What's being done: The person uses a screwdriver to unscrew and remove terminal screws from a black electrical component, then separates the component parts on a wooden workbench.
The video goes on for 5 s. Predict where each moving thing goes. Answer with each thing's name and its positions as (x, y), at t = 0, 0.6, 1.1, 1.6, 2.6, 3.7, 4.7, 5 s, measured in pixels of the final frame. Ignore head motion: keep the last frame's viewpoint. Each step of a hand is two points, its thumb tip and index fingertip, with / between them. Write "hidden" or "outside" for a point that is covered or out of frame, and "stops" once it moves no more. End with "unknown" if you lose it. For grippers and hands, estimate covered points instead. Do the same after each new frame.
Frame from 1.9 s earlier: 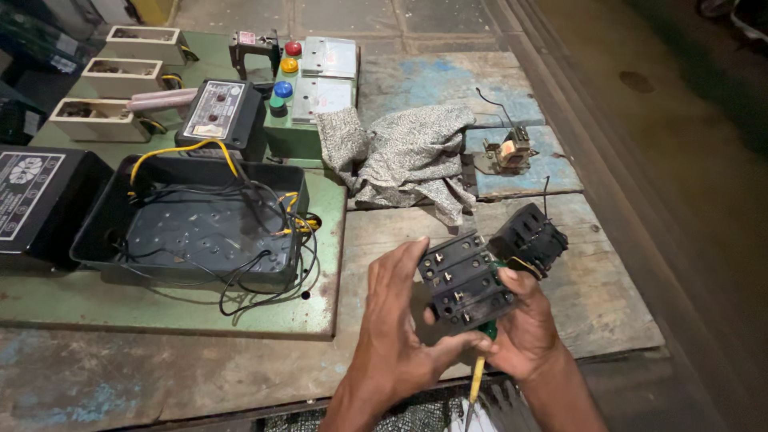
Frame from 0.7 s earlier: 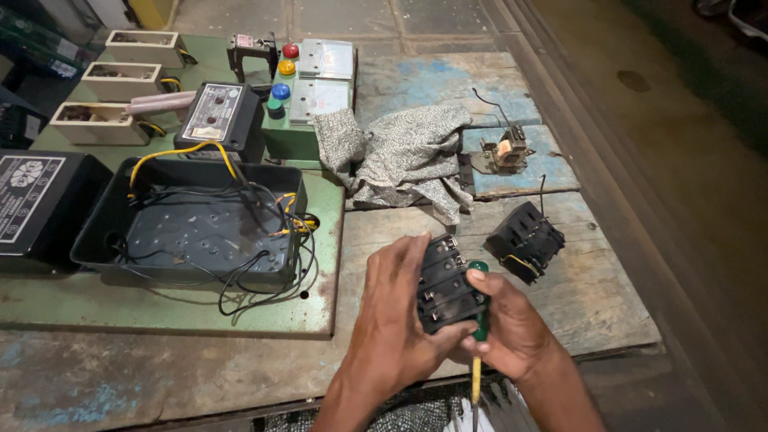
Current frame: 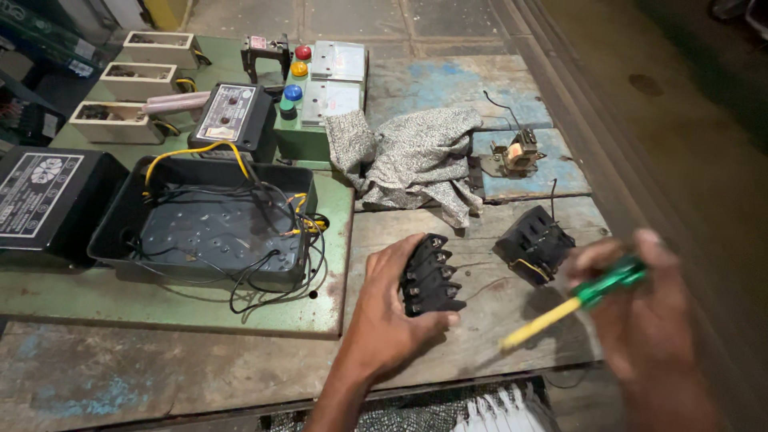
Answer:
black terminal block: (428, 277) (422, 267) (405, 253) (407, 256) (422, 259) (428, 284) (433, 284) (430, 275)
green and yellow screwdriver: (581, 299) (541, 324) (523, 321) (527, 322) (569, 222) (570, 246) (531, 320) (560, 311)
left hand: (451, 321)/(418, 235) (433, 308)/(412, 233) (403, 256)/(395, 233) (409, 257)/(401, 229) (435, 285)/(427, 235) (437, 331)/(392, 242) (434, 336)/(415, 232) (441, 320)/(419, 246)
right hand: (649, 243)/(602, 266) (578, 354)/(570, 331) (539, 344)/(544, 315) (544, 345)/(546, 327) (725, 186)/(639, 215) (723, 216)/(649, 249) (561, 343)/(558, 321) (596, 333)/(583, 311)

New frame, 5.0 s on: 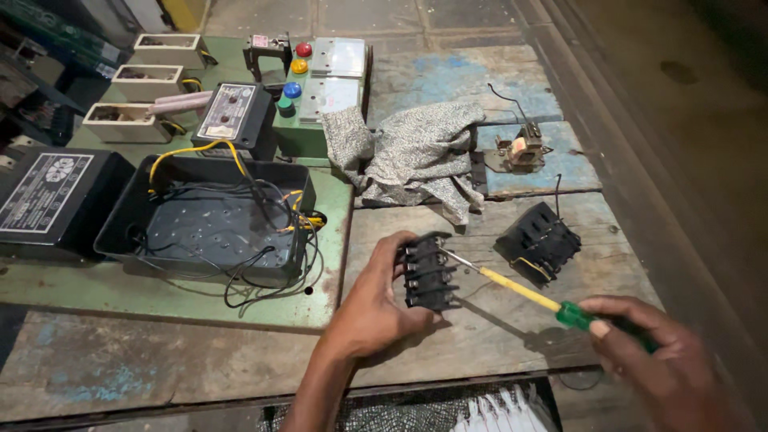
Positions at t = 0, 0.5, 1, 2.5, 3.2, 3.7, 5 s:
green and yellow screwdriver: (565, 311) (524, 270) (526, 252) (514, 273) (488, 267) (463, 280) (474, 270)
left hand: (436, 318)/(417, 244) (451, 309)/(398, 238) (429, 301)/(375, 240) (442, 297)/(384, 244) stops
right hand: (601, 334)/(589, 311) (565, 284)/(591, 253) (568, 224)/(622, 174) (542, 273)/(579, 219) (499, 282)/(513, 226) (472, 305)/(475, 262) (480, 278)/(480, 243)

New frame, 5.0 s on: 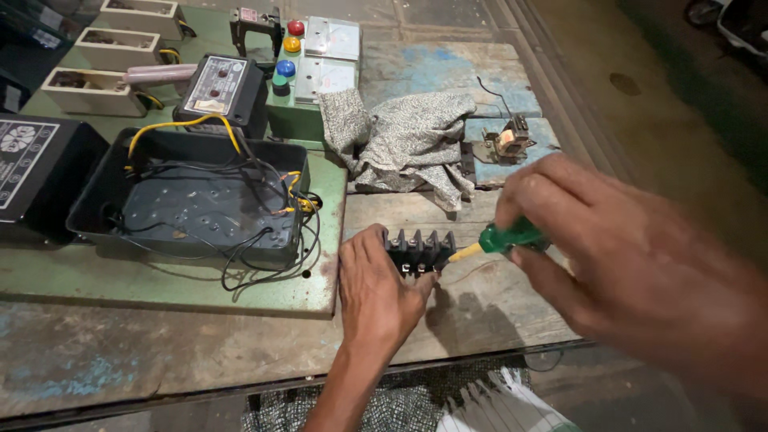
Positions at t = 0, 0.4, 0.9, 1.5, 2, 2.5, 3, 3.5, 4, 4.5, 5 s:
green and yellow screwdriver: (491, 241) (493, 246) (484, 239) (504, 225) (510, 212) (508, 204) (512, 213) (515, 221) (510, 231) (492, 228) (495, 223)
left hand: (433, 277)/(380, 226) (431, 276)/(378, 227) (426, 273)/(382, 229) (426, 273)/(383, 231) (425, 273)/(388, 240) stops
right hand: (497, 249)/(498, 215) (515, 257)/(527, 216) (497, 242)/(508, 226) (529, 204)/(560, 193) (540, 179)/(564, 179) (534, 171)/(553, 171) (542, 183)/(561, 172) (547, 198)/(568, 185) (542, 205)/(556, 204) (512, 224)/(530, 194) (492, 245)/(520, 208)

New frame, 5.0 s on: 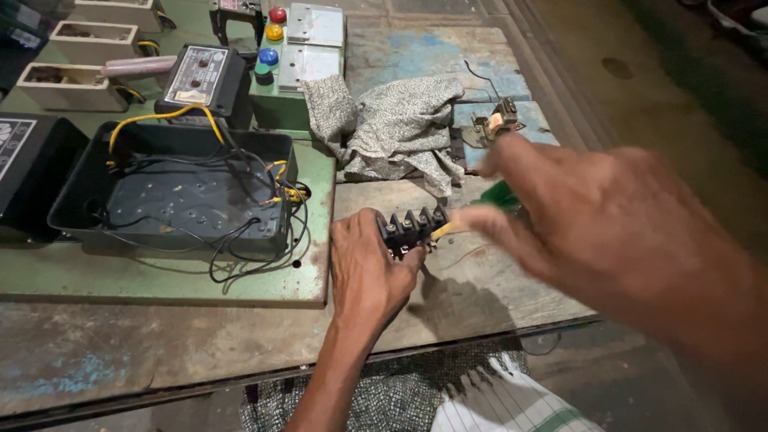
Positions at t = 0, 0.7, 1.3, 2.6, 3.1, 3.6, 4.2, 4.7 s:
green and yellow screwdriver: (482, 206) (464, 213) (471, 218) (501, 214) (498, 216) (500, 224) (509, 227) (520, 228)
right hand: (480, 228)/(507, 190) (460, 235)/(469, 169) (490, 223)/(514, 191) (520, 210)/(548, 189) (520, 213)/(538, 188) (523, 226)/(540, 198) (535, 230)/(550, 208) (550, 217)/(559, 206)

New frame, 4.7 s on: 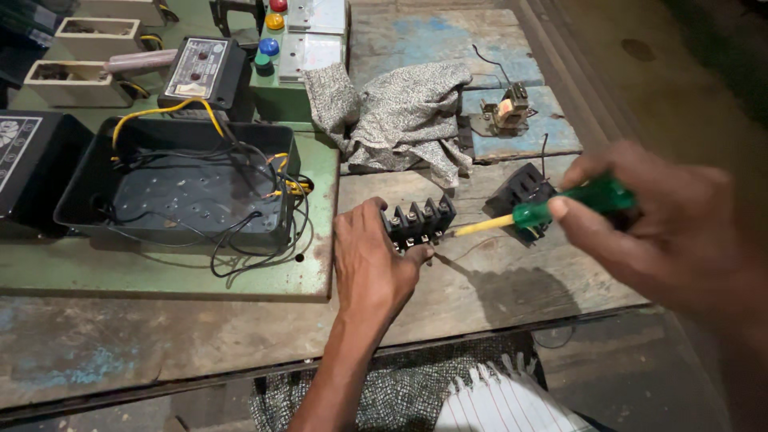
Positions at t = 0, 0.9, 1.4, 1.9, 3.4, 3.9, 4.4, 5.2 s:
green and yellow screwdriver: (524, 215) (495, 208) (488, 208) (486, 210) (443, 213) (449, 194) (457, 197) (467, 207)
left hand: (426, 251)/(382, 205) (410, 248)/(384, 219) (412, 248)/(381, 212) (411, 245)/(383, 214) (409, 247)/(386, 211) (409, 245)/(387, 212) (405, 249)/(383, 211) (411, 246)/(382, 202)
right hand: (556, 203)/(566, 191) (529, 202)/(534, 176) (526, 214)/(519, 186) (536, 225)/(523, 197) (457, 210)/(493, 185) (454, 205)/(480, 149) (453, 210)/(475, 151) (466, 206)/(464, 180)

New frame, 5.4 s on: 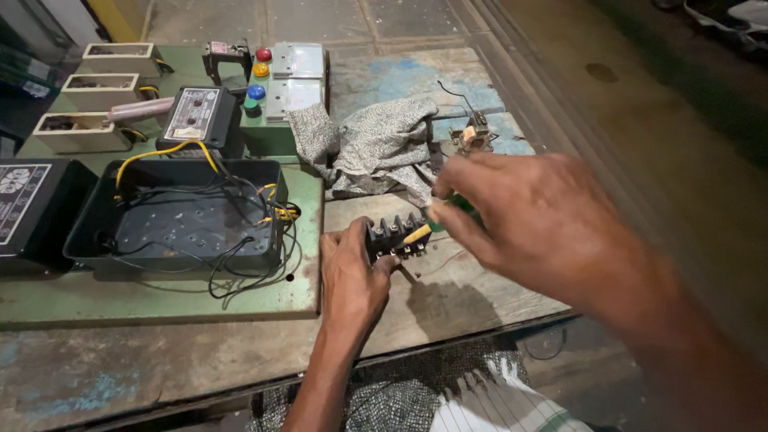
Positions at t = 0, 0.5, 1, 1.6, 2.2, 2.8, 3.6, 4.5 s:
green and yellow screwdriver: (437, 218) (437, 215) (432, 220) (459, 214) (450, 216) (451, 215) (394, 228) (400, 219)
left hand: (396, 263)/(367, 223) (396, 262)/(367, 222) (394, 262)/(369, 221) (387, 263)/(366, 221) (385, 263)/(367, 226) (387, 262)/(366, 225) (383, 264)/(367, 223) (380, 263)/(365, 225)
right hand: (431, 210)/(447, 191) (448, 229)/(478, 205) (440, 221)/(451, 190) (473, 210)/(491, 186) (465, 209)/(481, 192) (466, 210)/(482, 191) (385, 227)/(397, 204) (390, 224)/(399, 188)

